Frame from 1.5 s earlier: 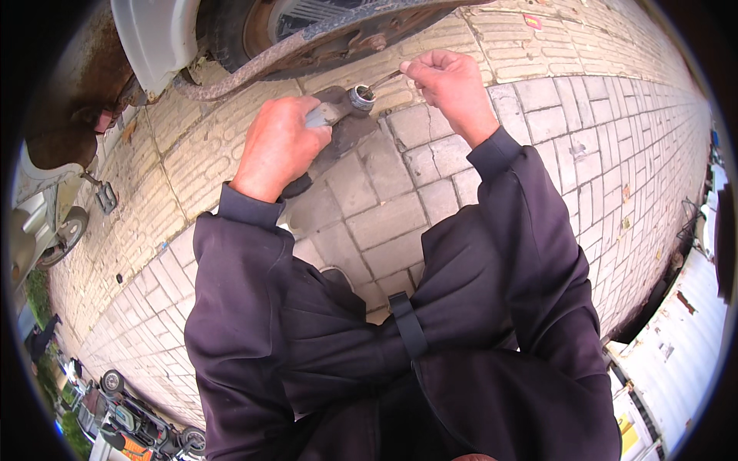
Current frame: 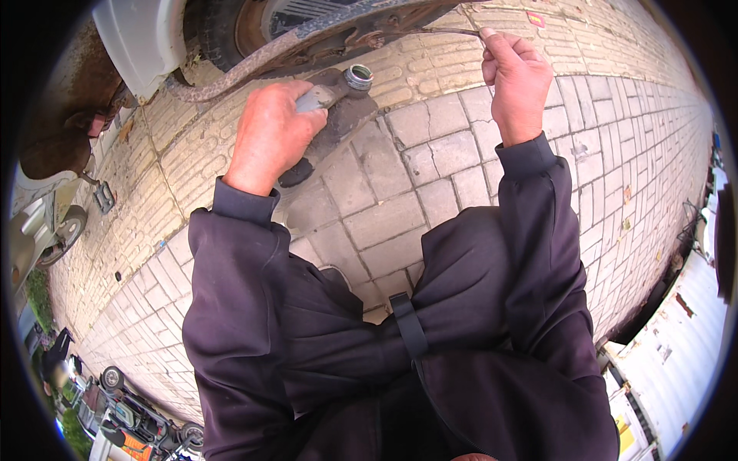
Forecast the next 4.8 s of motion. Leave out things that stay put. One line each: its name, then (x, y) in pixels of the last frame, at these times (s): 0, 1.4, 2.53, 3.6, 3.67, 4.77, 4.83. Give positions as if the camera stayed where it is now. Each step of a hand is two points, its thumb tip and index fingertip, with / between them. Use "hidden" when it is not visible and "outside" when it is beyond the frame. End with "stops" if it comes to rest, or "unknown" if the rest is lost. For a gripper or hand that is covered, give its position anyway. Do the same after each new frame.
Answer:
dirty gray plastic oil jug: (332, 116) (327, 117) (328, 116) (347, 121) (346, 121) (341, 100) (342, 99)
thin brown stick: (441, 30) (427, 30) (422, 29) (379, 87) (378, 87) (443, 32) (442, 30)
left hand: (320, 113)/(314, 90) (316, 112)/(309, 88) (316, 115)/(308, 90) (337, 129)/(329, 101) (336, 129)/(328, 101) (335, 97)/(322, 77) (334, 96)/(324, 76)
right hand: (486, 31)/(487, 42) (468, 31)/(470, 33) (463, 27)/(463, 31) (381, 83)/(391, 87) (381, 83)/(391, 87) (501, 36)/(501, 46) (502, 34)/(503, 44)

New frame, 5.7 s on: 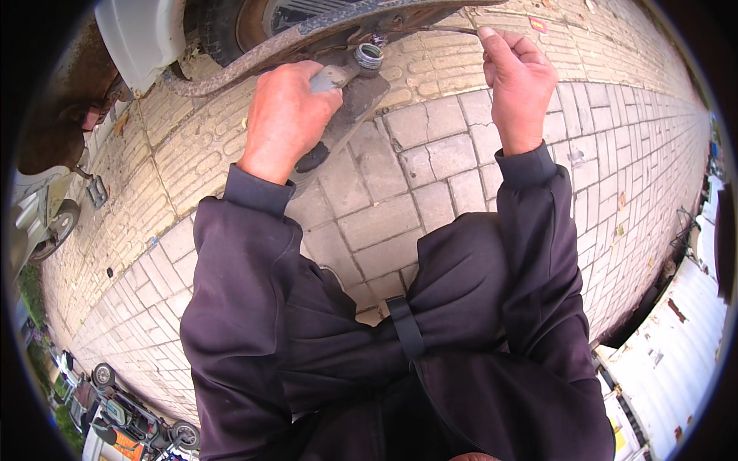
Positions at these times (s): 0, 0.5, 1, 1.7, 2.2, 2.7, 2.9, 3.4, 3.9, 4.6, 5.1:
thin brown stick: (436, 29) (431, 28) (436, 35) (438, 35) (434, 38) (426, 41) (421, 42) (421, 47) (418, 31) (440, 26) (416, 28)
left hand: (335, 91)/(325, 76) (330, 95)/(319, 79) (327, 97)/(320, 80) (324, 99)/(317, 78) (325, 99)/(316, 79) (325, 101)/(317, 82) (324, 100)/(318, 81) (324, 101)/(318, 80) (323, 99)/(314, 80) (322, 101)/(314, 82) (321, 101)/(313, 87)
right hand: (483, 32)/(484, 37) (476, 31)/(477, 32) (486, 37)/(486, 40) (488, 37)/(487, 40) (483, 38)/(484, 40) (469, 42)/(471, 38) (461, 50)/(466, 44) (462, 51)/(466, 47) (453, 24)/(459, 23) (484, 23)/(485, 22) (456, 21)/(459, 22)

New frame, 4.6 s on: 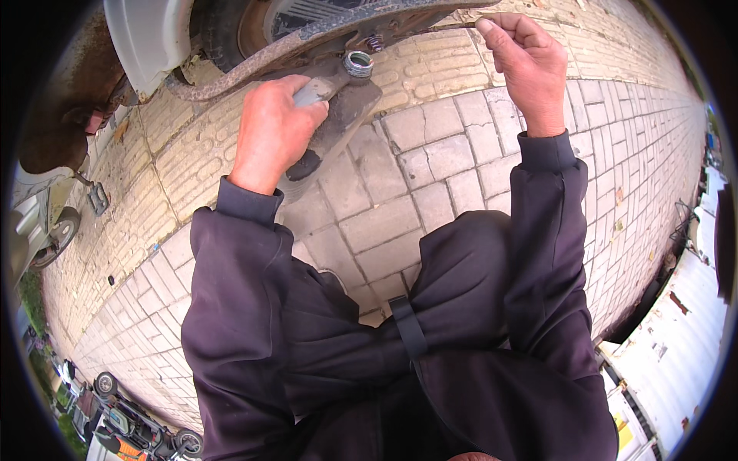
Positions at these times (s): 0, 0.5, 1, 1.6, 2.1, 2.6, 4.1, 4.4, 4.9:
dirty gray plastic oil jug: (332, 107) (332, 106) (328, 111) (327, 112) (330, 113) (361, 122) (375, 122) (375, 115) (366, 110)
thin brown stick: (435, 29) (411, 32) (425, 33) (442, 39) (457, 30) (413, 80) (458, 71) (457, 60) (441, 25)
left hand: (322, 104)/(314, 86) (321, 105)/(313, 91) (318, 106)/(308, 87) (315, 107)/(299, 87) (316, 103)/(306, 83) (357, 131)/(345, 101) (372, 127)/(360, 102) (370, 117)/(359, 93) (363, 107)/(343, 84)
right hand: (476, 25)/(477, 24) (450, 24)/(452, 24) (459, 30)/(462, 31) (477, 34)/(474, 42) (494, 31)/(489, 37) (429, 73)/(434, 79) (501, 62)/(504, 75) (515, 59)/(517, 70) (495, 35)/(495, 46)

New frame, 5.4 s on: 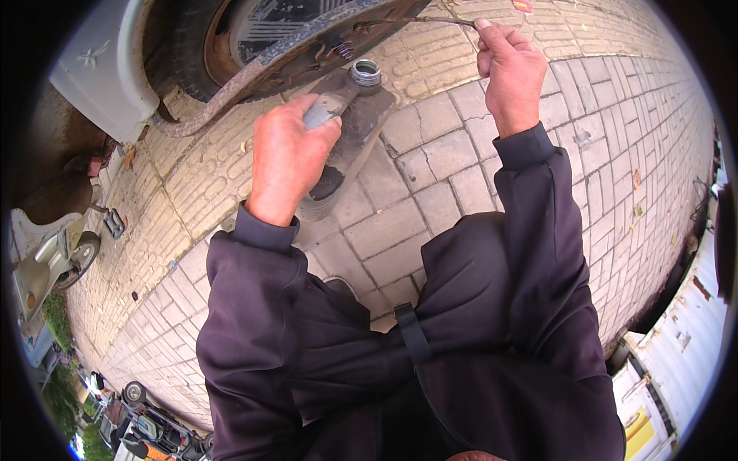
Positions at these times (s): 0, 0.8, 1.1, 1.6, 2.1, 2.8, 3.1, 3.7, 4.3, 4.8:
thin brown stick: (417, 20) (418, 25) (415, 27) (416, 24) (416, 18) (408, 26) (402, 26) (425, 21) (413, 25) (427, 50)
right hand: (484, 22)/(483, 31) (476, 26)/(476, 34) (468, 27)/(469, 32) (466, 23)/(466, 33) (467, 20)/(466, 27) (450, 29)/(452, 27) (443, 33)/(452, 30) (476, 25)/(473, 25) (459, 28)/(456, 31) (473, 36)/(474, 45)

